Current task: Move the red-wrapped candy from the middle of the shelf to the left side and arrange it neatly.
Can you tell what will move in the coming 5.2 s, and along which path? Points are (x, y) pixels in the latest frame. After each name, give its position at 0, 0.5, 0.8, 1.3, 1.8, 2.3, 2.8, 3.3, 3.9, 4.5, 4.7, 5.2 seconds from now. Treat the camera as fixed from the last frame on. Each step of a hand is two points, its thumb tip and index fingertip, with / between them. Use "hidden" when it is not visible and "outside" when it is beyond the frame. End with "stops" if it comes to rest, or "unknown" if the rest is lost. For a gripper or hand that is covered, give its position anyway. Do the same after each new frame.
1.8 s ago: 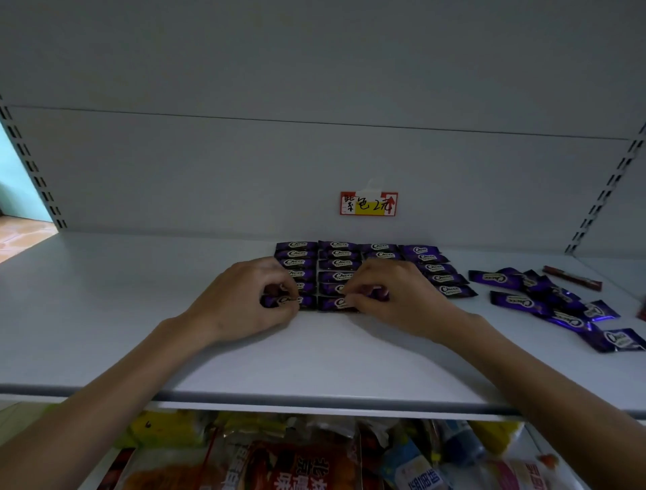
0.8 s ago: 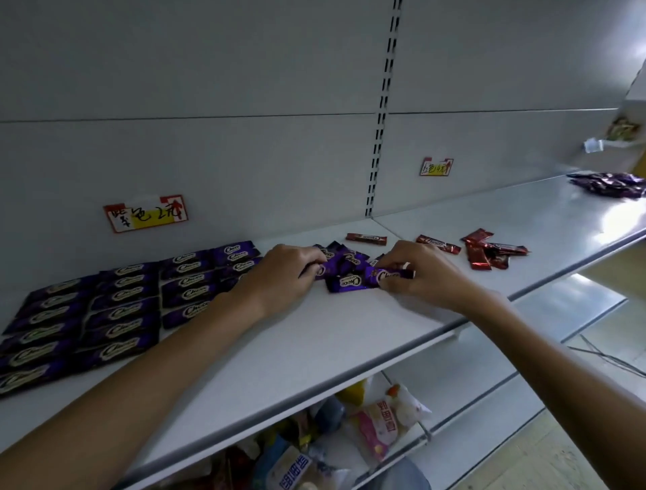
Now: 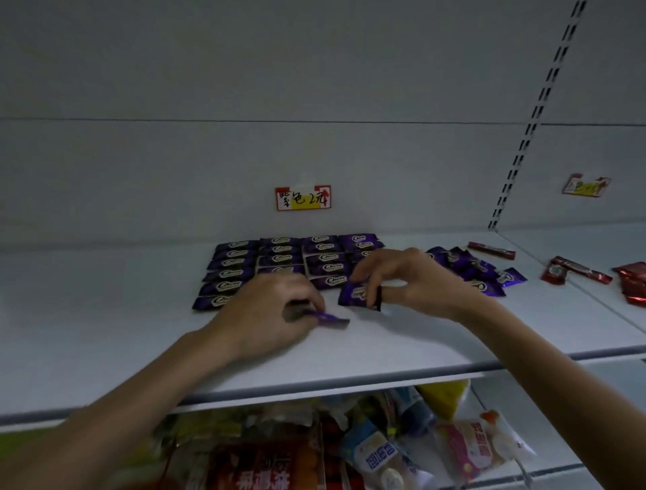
purple Choco candy packet: (323, 317) (322, 323) (327, 320) (336, 324) (349, 308) (342, 294) stops
purple Choco candy packet: (360, 295) (363, 304) (389, 303) (388, 304) (395, 300) (393, 289) hidden hidden (396, 290) stops
purple Choco candy packet: hidden (480, 287) (480, 287) (480, 287) (480, 287) (480, 287) (480, 287) (461, 279) (365, 264) (211, 334) (208, 331) (214, 336)
purple Choco candy packet: (508, 277) (508, 277) (508, 277) (508, 277) (508, 277) (508, 277) (508, 277) (510, 279) (447, 269) (292, 331) (289, 323) (289, 315)
left hand: (324, 317)/(330, 306) (334, 331)/(334, 306) (335, 323)/(340, 295) (335, 322)/(349, 316) (358, 312)/(345, 312) (361, 294)/(356, 274) (475, 279)/(471, 254) (473, 289)/(474, 278) (368, 268)/(390, 241) (215, 339)/(227, 312) (216, 333)/(226, 318) (211, 333)/(230, 331)
right hand: (372, 296)/(368, 307) (362, 316)/(357, 290) (386, 290)/(367, 281) (383, 298)/(375, 298) (403, 300)/(396, 294) (404, 285)/(393, 266) (543, 271)/(539, 242) (512, 283)/(502, 265) (438, 272)/(428, 261) (295, 336)/(295, 325) (289, 325)/(292, 317) (286, 320)/(286, 312)

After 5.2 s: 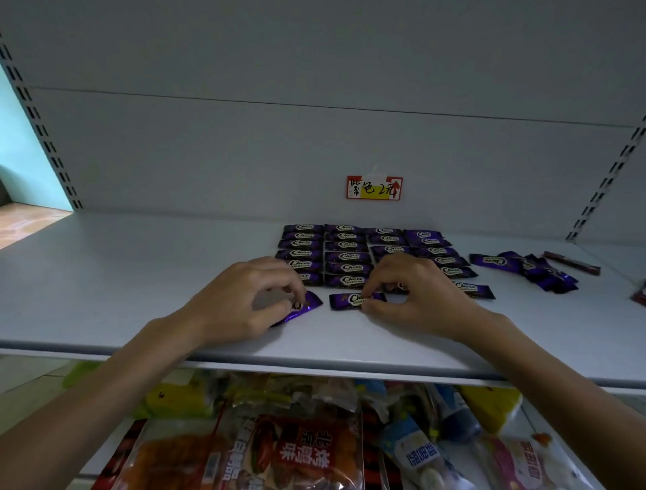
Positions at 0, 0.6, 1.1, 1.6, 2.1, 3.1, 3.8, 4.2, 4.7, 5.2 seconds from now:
purple Choco candy packet: (298, 307) (280, 318) (297, 293) stops
purple Choco candy packet: (495, 262) (495, 262) (495, 262) (495, 262) (495, 262) (477, 244) (406, 315) (417, 312) (419, 299) (422, 296)
purple Choco candy packet: hidden hidden hidden hidden (559, 277) (513, 255) (469, 323) (474, 313) (467, 299) (470, 298)
left hand: (296, 304)/(308, 306) (264, 305)/(300, 303) (292, 300)/(296, 292) (333, 278)/(331, 266) (515, 268)/(517, 247) (488, 257)/(496, 235) (428, 301)/(419, 298) (437, 315)/(422, 293) (431, 297)/(429, 287) (448, 295)/(440, 276)
right hand: (358, 303)/(358, 296) (358, 307)/(359, 292) (358, 301)/(357, 295) (397, 270)/(392, 262) (570, 283)/(561, 256) (517, 256)/(513, 246) (463, 317)/(456, 310) (469, 312)/(459, 302) (463, 299)/(453, 289) (479, 285)/(468, 276)

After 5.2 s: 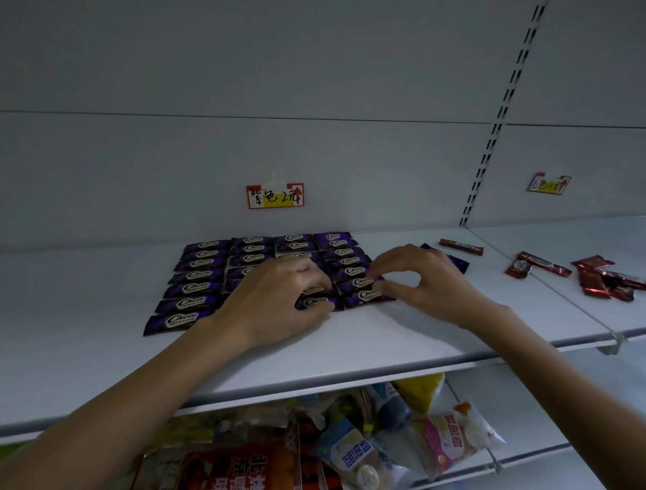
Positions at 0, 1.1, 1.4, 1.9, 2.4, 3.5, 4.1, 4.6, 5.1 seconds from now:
purple Choco candy packet: hidden (416, 272) (408, 274) (339, 243) (187, 331) (190, 340) (173, 341) (160, 341) (160, 341)
purple Choco candy packet: hidden (453, 262) (461, 268) (391, 262) (262, 313) (245, 341) (250, 335) stops
purple Choco candy packet: hidden hidden (452, 266) (452, 266) (452, 266) (452, 266) (452, 266) (452, 266) (437, 258)
left hand: (339, 299)/(337, 279) (426, 265)/(429, 266) (422, 272)/(433, 263) (352, 251)/(380, 209) (174, 359)/(160, 339) (161, 362)/(178, 346) (233, 330)/(246, 298) (416, 315)/(422, 301) (386, 310)/(391, 299)
right hand: (372, 283)/(363, 275) (440, 265)/(440, 258) (454, 272)/(446, 260) (388, 268)/(380, 253) (261, 320)/(250, 300) (247, 343)/(241, 335) (309, 283)/(302, 273) (461, 269)/(457, 251) (434, 258)/(422, 247)

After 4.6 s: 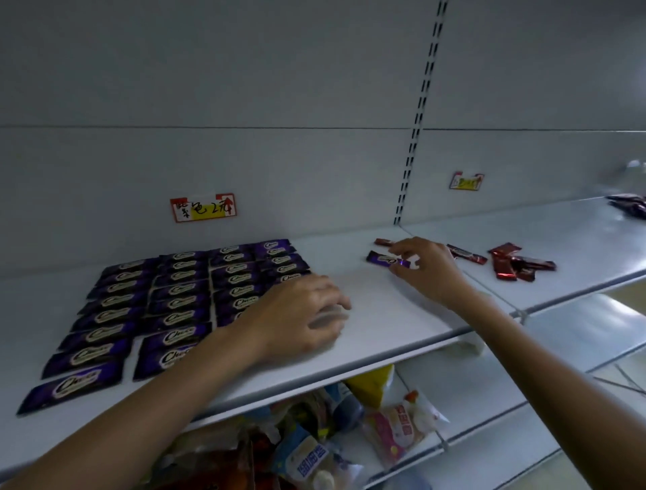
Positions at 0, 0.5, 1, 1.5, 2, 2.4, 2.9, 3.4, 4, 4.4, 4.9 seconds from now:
purple Choco candy packet: (389, 261) (368, 258) (232, 355) (259, 361) (250, 341) (250, 339) (250, 339) (250, 339) (250, 339) hidden hidden
red Choco candy packet: (386, 242) (386, 242) (386, 242) (386, 242) (386, 242) (386, 242) (386, 242) (386, 242) (403, 252) (453, 237) (470, 229)
red Choco candy packet: (442, 261) (442, 261) (442, 261) (442, 261) (442, 261) (442, 261) (442, 261) (437, 260) (486, 247) (502, 240) (526, 241)
left hand: (347, 317)/(354, 302) (316, 315)/(323, 303) (150, 411)/(171, 395) (153, 408)/(175, 391) (162, 401)/(180, 387) (217, 360)/(224, 354) (403, 287)/(402, 268) (426, 265)/(411, 239) (414, 251)/(407, 246) (468, 230)/(461, 228) (486, 235)/(473, 216)
right hand: (393, 266)/(389, 249) (367, 258)/(356, 249) (243, 349)/(228, 339) (268, 353)/(253, 351) (243, 343)/(250, 335) (291, 287)/(288, 283) (428, 264)/(427, 267) (442, 268)/(438, 243) (482, 245)/(483, 239) (508, 233)/(495, 229) (527, 243)/(519, 235)

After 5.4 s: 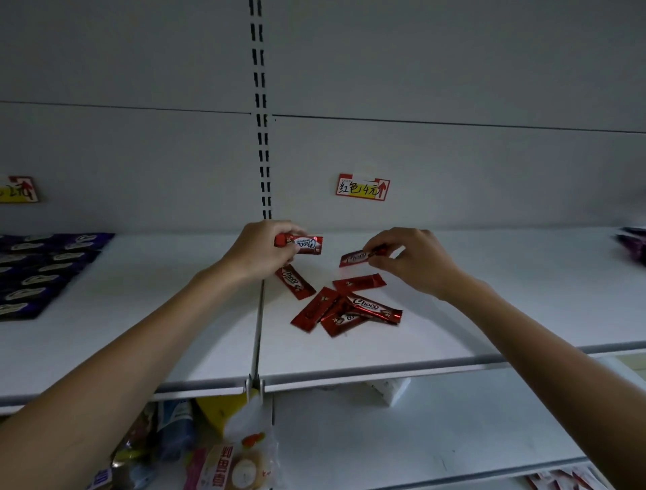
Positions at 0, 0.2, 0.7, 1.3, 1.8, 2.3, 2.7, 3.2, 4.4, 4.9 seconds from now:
red Choco candy packet: (300, 242) (309, 249) (296, 260) (307, 237) (326, 236) stops
red Choco candy packet: (360, 257) (359, 259) (358, 251) (338, 236) (361, 235) (368, 233) stops
red Choco candy packet: (294, 281) (294, 281) (294, 281) (294, 281) (294, 281) (294, 281) (309, 277) (327, 276) (329, 245) (331, 243)
red Choco candy packet: (359, 283) (359, 283) (359, 283) (359, 283) (359, 283) (359, 283) (367, 276) (369, 276) (368, 247) (365, 245)
left hand: (299, 240)/(308, 223) (311, 242)/(318, 233) (294, 252)/(299, 253) (311, 251)/(310, 231) (336, 251)/(331, 231) (318, 250)/(317, 236) (301, 284)/(312, 265) (322, 279)/(328, 276) (334, 269)/(333, 240) (336, 265)/(332, 237)
right hand: (371, 257)/(364, 248) (370, 260)/(361, 257) (363, 254)/(359, 250) (339, 237)/(336, 235) (365, 234)/(360, 233) (364, 254)/(357, 247) (369, 263)/(360, 266) (377, 281)/(367, 278) (376, 245)/(371, 245) (372, 241)/(367, 238)

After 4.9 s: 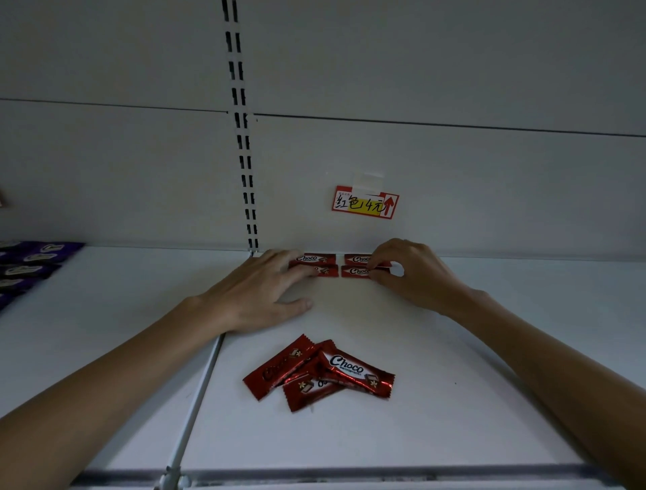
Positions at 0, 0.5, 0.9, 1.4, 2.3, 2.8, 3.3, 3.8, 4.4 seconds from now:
red Choco candy packet: (280, 367) (280, 367) (280, 367) (276, 358) (297, 318) (304, 302) (313, 285) (315, 282) (310, 287)
red Choco candy packet: (355, 372) (355, 372) (355, 372) (347, 368) (377, 319) (370, 300) (360, 285) (359, 282) (364, 285)
red Choco candy packet: (322, 350) (322, 350) (322, 350) (322, 350) (322, 350) (322, 350) (322, 350) (322, 350) (296, 363)
left hand: (318, 302)/(323, 262) (318, 298)/(321, 262) (317, 294)/(319, 253) (287, 368)/(297, 344) (311, 329)/(304, 312) (300, 306)/(304, 301) (305, 287)/(314, 278) (305, 283)/(315, 275) (300, 367)/(313, 345)
right hand: (371, 269)/(366, 263) (369, 265)/(363, 259) (367, 263)/(362, 256) (336, 392)/(334, 355) (375, 323)/(368, 317) (374, 304)/(370, 301) (368, 286)/(361, 280) (366, 282)/(360, 278) (335, 401)/(324, 366)

